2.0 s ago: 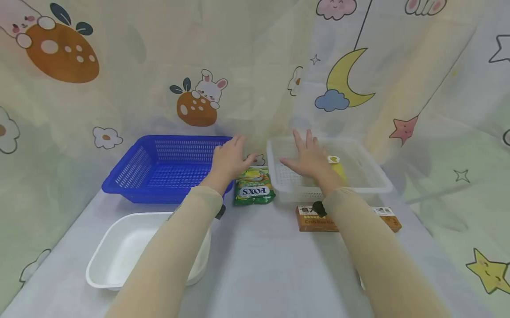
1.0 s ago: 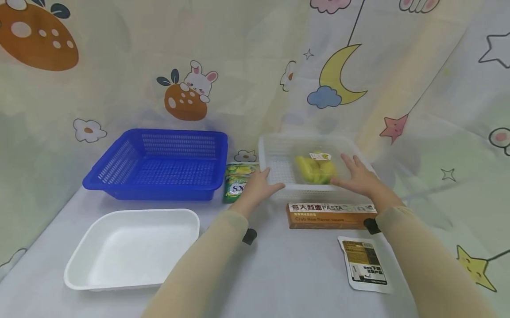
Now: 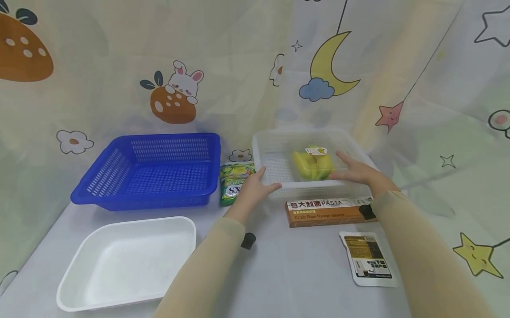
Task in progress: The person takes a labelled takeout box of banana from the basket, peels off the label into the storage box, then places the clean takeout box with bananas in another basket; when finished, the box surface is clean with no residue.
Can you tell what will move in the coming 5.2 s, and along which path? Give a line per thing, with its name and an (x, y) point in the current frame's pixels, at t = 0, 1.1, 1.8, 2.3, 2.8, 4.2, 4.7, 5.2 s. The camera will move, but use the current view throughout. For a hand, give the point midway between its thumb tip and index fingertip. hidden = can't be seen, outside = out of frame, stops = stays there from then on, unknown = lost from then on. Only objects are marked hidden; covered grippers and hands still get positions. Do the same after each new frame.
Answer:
clear plastic box of bananas: (312, 163) (314, 151) (312, 149) (303, 169) (296, 190) (279, 225) (267, 245) (266, 249)
white banana label sticker: (316, 151) (320, 136) (320, 132) (309, 152) (298, 172) (280, 211) (263, 230) (262, 236)
right hand: (335, 162) (342, 151) (348, 150) (342, 170) (337, 191) (328, 199) (307, 212) (302, 215)

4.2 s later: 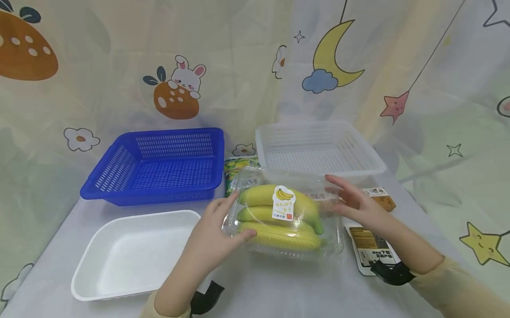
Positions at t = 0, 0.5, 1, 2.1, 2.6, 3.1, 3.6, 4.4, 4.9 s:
clear plastic box of bananas: (283, 217) (272, 237) (271, 241) stops
white banana label sticker: (284, 203) (268, 223) (266, 229) stops
left hand: (249, 210) (236, 237) (236, 246) (238, 249) (238, 249) (240, 243) (255, 232) (256, 235) unknown
right hand: (332, 191) (311, 204) (306, 207) (304, 212) (304, 213) (304, 213) (304, 213) (291, 214) (275, 225)

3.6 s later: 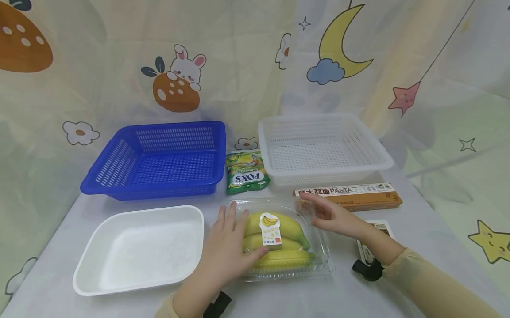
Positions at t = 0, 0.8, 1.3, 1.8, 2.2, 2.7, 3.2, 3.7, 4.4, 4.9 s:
white banana label sticker: (270, 229) (270, 229) (270, 229) (270, 229) (270, 230) (270, 231) (270, 230) (270, 225) (265, 216) (230, 208)
right hand: (308, 210) (294, 212) (279, 223) (278, 225) (277, 226) (275, 223) (275, 222) (276, 216) (273, 206) (238, 198)

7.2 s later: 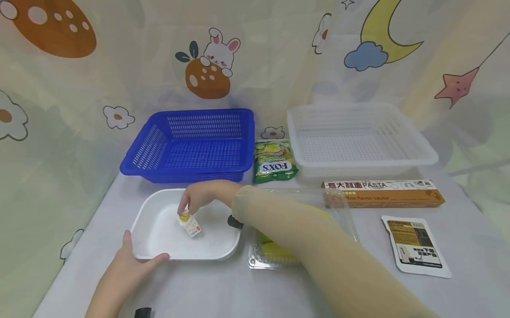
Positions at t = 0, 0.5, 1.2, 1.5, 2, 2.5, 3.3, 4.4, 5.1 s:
clear plastic box of bananas: (292, 236) (292, 236) (292, 236) (292, 236) (292, 236) (292, 236) (305, 228) (286, 218) (222, 151)
left hand: (144, 243) (143, 243) (143, 243) (141, 242) (208, 225) (267, 234) unknown
right hand: (185, 216) (189, 218) (186, 208) (240, 183) (338, 192) (351, 222) (341, 240) (332, 224) (261, 150)

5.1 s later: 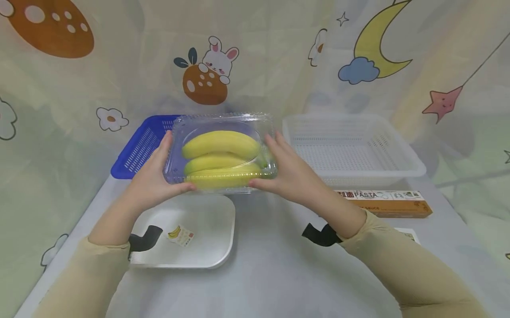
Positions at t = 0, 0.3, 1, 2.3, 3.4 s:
clear plastic box of bananas: (223, 156) (211, 140) (200, 139) (195, 150) (194, 154)
left hand: (185, 158) (175, 145) (168, 137) (170, 151) (171, 154)
right hand: (258, 157) (242, 143) (223, 138) (217, 150) (216, 154)

